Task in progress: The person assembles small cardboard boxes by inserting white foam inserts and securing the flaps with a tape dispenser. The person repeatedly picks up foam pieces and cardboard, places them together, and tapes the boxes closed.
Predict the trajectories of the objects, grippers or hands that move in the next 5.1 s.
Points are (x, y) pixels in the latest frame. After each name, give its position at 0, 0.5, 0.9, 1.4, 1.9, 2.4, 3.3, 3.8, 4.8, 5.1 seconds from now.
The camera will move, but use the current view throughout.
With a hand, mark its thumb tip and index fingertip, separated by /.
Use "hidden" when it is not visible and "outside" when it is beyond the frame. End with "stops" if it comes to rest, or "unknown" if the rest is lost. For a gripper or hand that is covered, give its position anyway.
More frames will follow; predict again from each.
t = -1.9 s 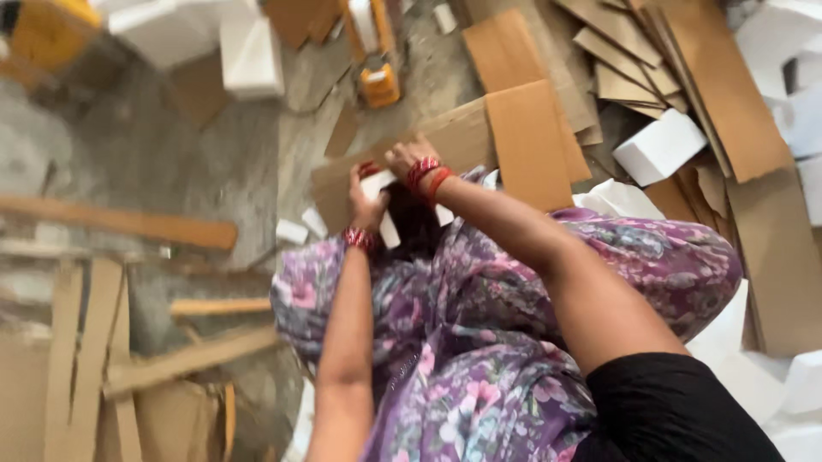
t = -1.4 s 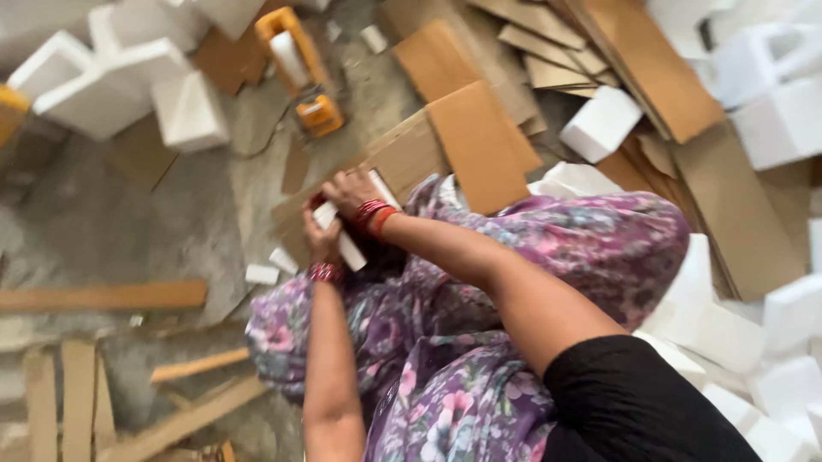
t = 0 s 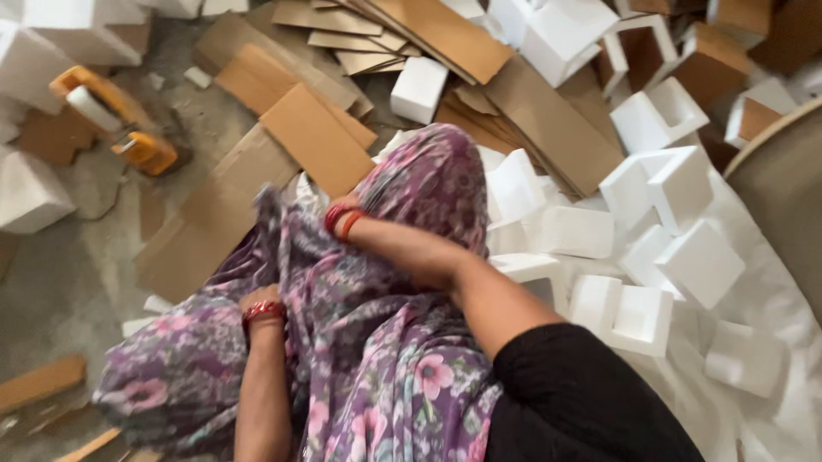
U-shaped white foam insert: (563, 33) (563, 33) (605, 31) (531, 11) (267, 111) (262, 144) (218, 176) (201, 196) (214, 195) (203, 190)
long tan cardboard strip: (216, 216) (216, 216) (216, 216) (216, 216) (216, 216) (216, 216) (208, 219) (230, 195) (276, 186) (278, 187)
left hand: (277, 298)/(276, 300) (288, 298)/(286, 298) (297, 265)/(295, 267) (327, 232)/(330, 231) (220, 294)/(249, 300) (240, 271)/(245, 255) (137, 250)/(133, 247) (181, 207)/(184, 205) (204, 207)/(162, 192) (192, 201)/(153, 188)
right hand: (314, 250)/(320, 227) (298, 237)/(303, 205) (610, 19)/(663, 22) (555, 19)/(570, 14) (301, 145)/(298, 117) (267, 181)/(259, 145) (196, 194)/(212, 175) (167, 207)/(186, 194) (293, 138)/(297, 133) (265, 167)/(281, 170)

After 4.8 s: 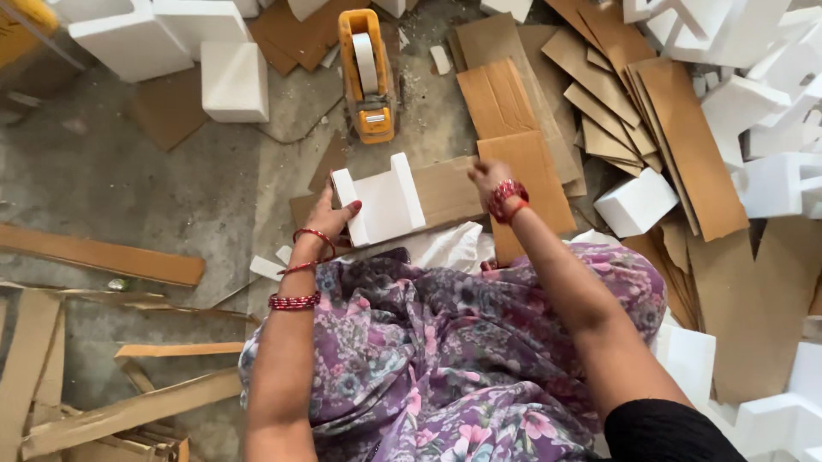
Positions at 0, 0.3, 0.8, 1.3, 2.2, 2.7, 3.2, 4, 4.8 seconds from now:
U-shaped white foam insert: (379, 203) (374, 197) (384, 188) (383, 212) (375, 214) (380, 211) (377, 213) (393, 197) (402, 195)
left hand: (360, 204)/(328, 168) (356, 197)/(324, 163) (363, 213)/(348, 193) (372, 255)/(378, 191) (372, 264)/(373, 189) (370, 262)/(374, 187) (370, 259)/(373, 188) (380, 246)/(384, 174) (385, 244)/(394, 172)
right hand: (465, 167)/(469, 161) (424, 181)/(432, 186) (422, 188)/(408, 154) (399, 186)/(366, 174) (387, 201)/(386, 174) (387, 198)/(392, 183) (375, 197)/(368, 179) (613, 169)/(622, 154) (551, 123)/(556, 122)

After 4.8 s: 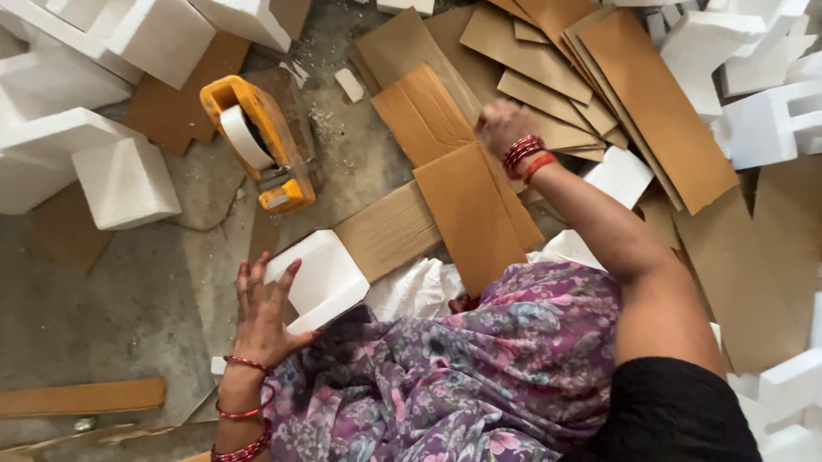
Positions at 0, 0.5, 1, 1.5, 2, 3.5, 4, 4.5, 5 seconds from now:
U-shaped white foam insert: (316, 278) (314, 284) (313, 281) (314, 288) (312, 284) (289, 331) (326, 331) (325, 326) (339, 306)
orange-brown cardboard sheet: (546, 103) (534, 101) (539, 84) (498, 209) (419, 193) (317, 266) (323, 276) (326, 274) (325, 282)
left hand: (315, 335)/(295, 262) (313, 335)/(292, 263) (313, 330)/(290, 258) (318, 343)/(295, 272) (324, 337)/(301, 268) (290, 301)/(273, 274) (280, 288)/(259, 271) (283, 296)/(263, 271) (278, 281)/(276, 270)
right hand: (478, 125)/(484, 122) (514, 109)/(522, 97) (532, 85)/(530, 85) (505, 166)/(507, 146) (443, 200)/(432, 176) (339, 263)/(336, 253) (349, 269)/(346, 258) (354, 248)/(344, 247) (339, 258)/(339, 251)

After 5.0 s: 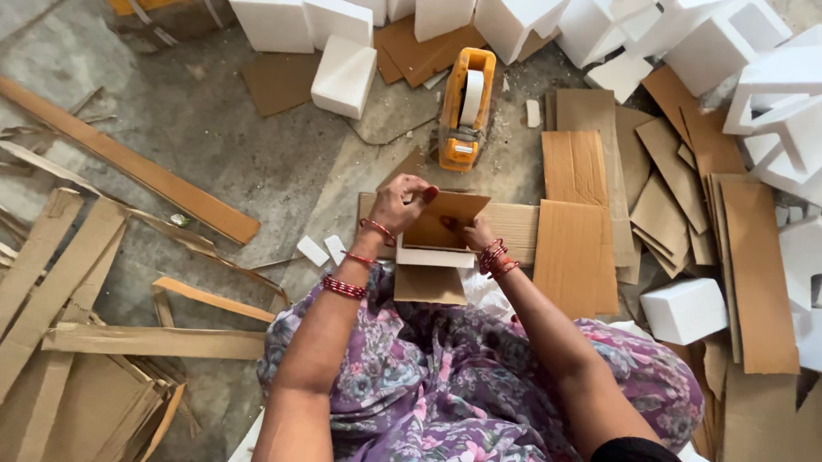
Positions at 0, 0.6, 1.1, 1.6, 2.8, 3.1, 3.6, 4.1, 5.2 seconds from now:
U-shaped white foam insert: (434, 252) (439, 233) (436, 234) (439, 225) stops
left hand: (435, 193)/(428, 188) (439, 209)/(436, 189) (436, 205)/(433, 185) (431, 201)/(437, 186) (422, 204)/(448, 188) (426, 201)/(450, 187) (429, 203)/(448, 187) (429, 200)/(450, 186) (421, 204)/(445, 191)
right hand: (447, 221)/(447, 218) (458, 211)/(444, 205) (461, 231)/(463, 231) (482, 217)/(495, 175) (452, 224)/(443, 219) (477, 205)/(482, 175) (476, 168)/(478, 158) (474, 175)/(477, 176) (485, 170)/(478, 165)

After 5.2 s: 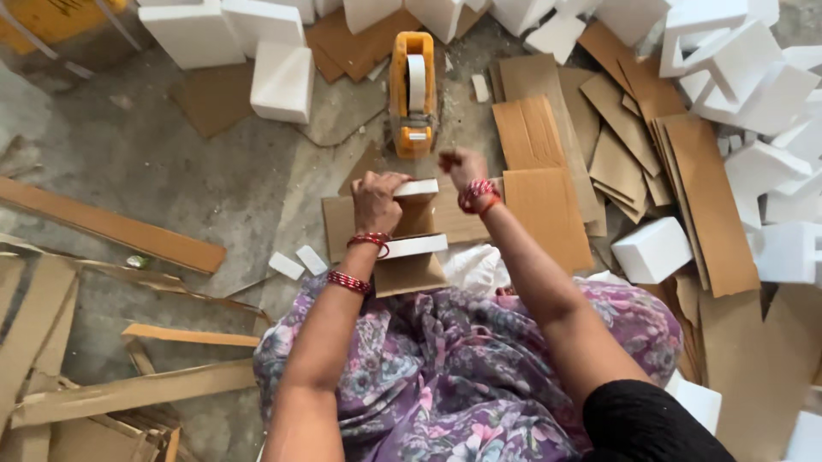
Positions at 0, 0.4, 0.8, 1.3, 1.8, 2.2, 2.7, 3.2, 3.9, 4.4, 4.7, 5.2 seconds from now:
U-shaped white foam insert: (411, 218) (413, 218) (413, 216) (415, 221) (408, 226) (433, 222) (436, 222) (437, 219) (438, 221) stops
orange-brown cardboard sheet: (414, 221) (416, 221) (415, 219) (416, 224) (407, 230) (427, 226) (429, 226) (424, 224) (424, 226) (425, 230) (436, 229) (434, 229)
left hand: (389, 199)/(410, 182) (391, 196)/(411, 181) (389, 196)/(411, 181) (393, 194)/(411, 179) (372, 204)/(387, 188) (413, 200)/(413, 179) (420, 202)/(414, 179) (408, 197)/(416, 177) (408, 199)/(419, 181) (418, 205)/(420, 182) (414, 203)/(411, 188) (420, 214)/(408, 196)
right hand: (445, 156)/(437, 152) (420, 144)/(419, 151) (416, 157)/(414, 161) (430, 170)/(427, 161) (429, 213)/(422, 179) (428, 124)/(436, 138) (419, 122)/(426, 131) (431, 223)/(431, 225) (420, 228)/(426, 234) (422, 218)/(421, 211) (436, 199)/(436, 198) (415, 151)/(416, 158)

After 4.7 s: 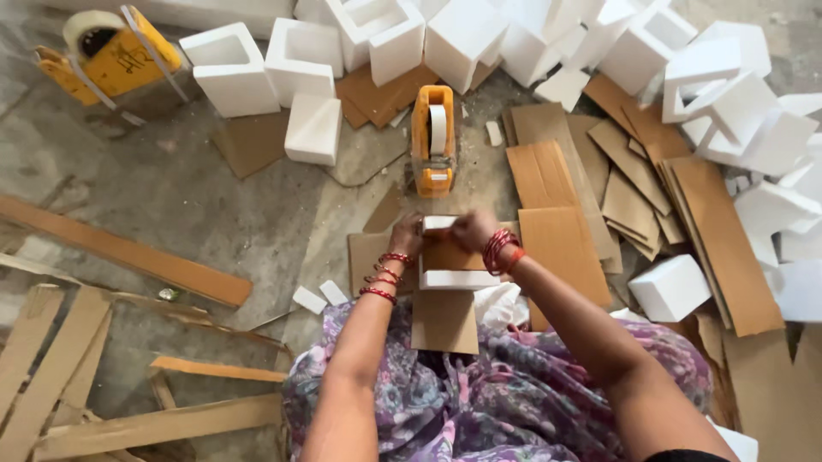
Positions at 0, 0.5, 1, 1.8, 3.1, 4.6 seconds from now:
U-shaped white foam insert: (457, 252) (455, 252) (452, 254) (454, 252) (450, 247) (431, 230)
orange-brown cardboard sheet: (451, 257) (450, 256) (448, 256) (448, 255) (444, 252) (429, 234)
left hand: (430, 231)/(427, 217) (437, 241)/(424, 224) (419, 226)/(422, 216) (434, 243)/(427, 227) (413, 249)/(390, 248) (408, 211)/(424, 193)
right hand: (452, 227)/(451, 226) (433, 182)/(432, 189) (427, 214)/(444, 208) (426, 202)/(425, 206) (466, 232)/(465, 209) (443, 213)/(442, 189)

